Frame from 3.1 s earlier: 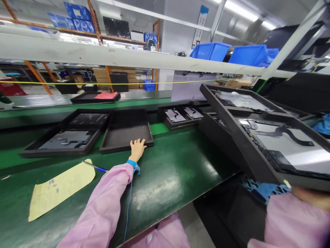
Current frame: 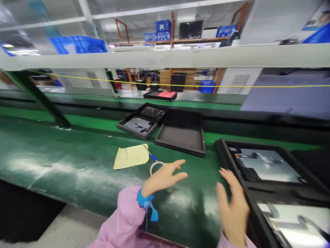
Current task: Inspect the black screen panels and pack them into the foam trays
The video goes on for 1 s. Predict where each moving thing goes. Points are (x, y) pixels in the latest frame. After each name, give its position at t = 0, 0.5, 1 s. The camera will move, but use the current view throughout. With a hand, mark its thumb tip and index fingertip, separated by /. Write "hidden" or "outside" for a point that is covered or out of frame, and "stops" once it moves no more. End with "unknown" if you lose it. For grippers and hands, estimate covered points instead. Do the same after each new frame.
black foam packing tray: (181, 131) (182, 130) (188, 126)
black foam tray with dark panels: (144, 120) (143, 120) (149, 125)
left hand: (185, 174)/(184, 160) (139, 135)/(138, 131) (153, 143)/(154, 139)
right hand: (220, 184)/(221, 172) (179, 146)/(181, 143) (187, 140)/(191, 138)

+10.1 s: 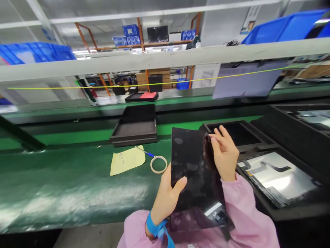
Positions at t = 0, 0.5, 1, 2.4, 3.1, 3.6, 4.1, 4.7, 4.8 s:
black screen panel with clear film: (196, 179) (190, 174) (175, 171) (174, 151) (176, 147) (173, 147) (170, 154) (173, 163) (173, 161)
left hand: (184, 175)/(178, 160) (175, 173)/(162, 143) (161, 160)/(155, 139) (147, 138)/(148, 129) (147, 135)/(143, 122) (148, 135)/(144, 121) (148, 159)/(140, 141) (140, 175)/(129, 161) (140, 172)/(131, 159)

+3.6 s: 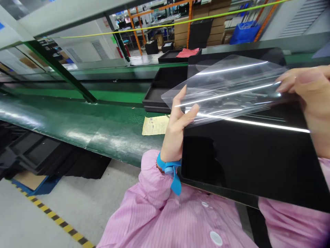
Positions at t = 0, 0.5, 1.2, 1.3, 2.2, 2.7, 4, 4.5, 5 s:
black foam packing tray: (162, 86) (162, 86) (162, 86) (162, 86) (162, 86) (154, 89) (114, 141) stops
black screen panel with clear film: (247, 131) (227, 142) (221, 151) (223, 150) (160, 88) (100, 88) (121, 145) (124, 142) (140, 135)
blue pen: (177, 121) (177, 121) (177, 121) (177, 121) (177, 121) (177, 121) (166, 117) (178, 131) (179, 131)
yellow paper sheet: (155, 125) (155, 125) (155, 125) (155, 125) (155, 125) (155, 125) (155, 125) (155, 125) (169, 121)
left hand: (198, 103)/(193, 81) (187, 134)/(180, 110) (174, 148)/(162, 129) (175, 145)/(165, 128) (159, 82)/(156, 83) (100, 97)/(89, 90) (108, 133)/(111, 133) (130, 150)/(128, 138) (137, 153)/(138, 142)

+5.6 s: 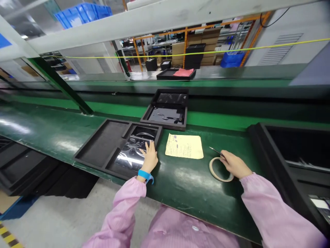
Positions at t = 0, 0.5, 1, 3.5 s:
black foam packing tray: (120, 148) (112, 148) (112, 148) hidden
roll of masking tape: (221, 169) hidden outside hidden
blue pen: (217, 152) hidden outside hidden
left hand: (154, 152)/(154, 141) (168, 141)/(171, 132) (167, 131)/(169, 126) unknown

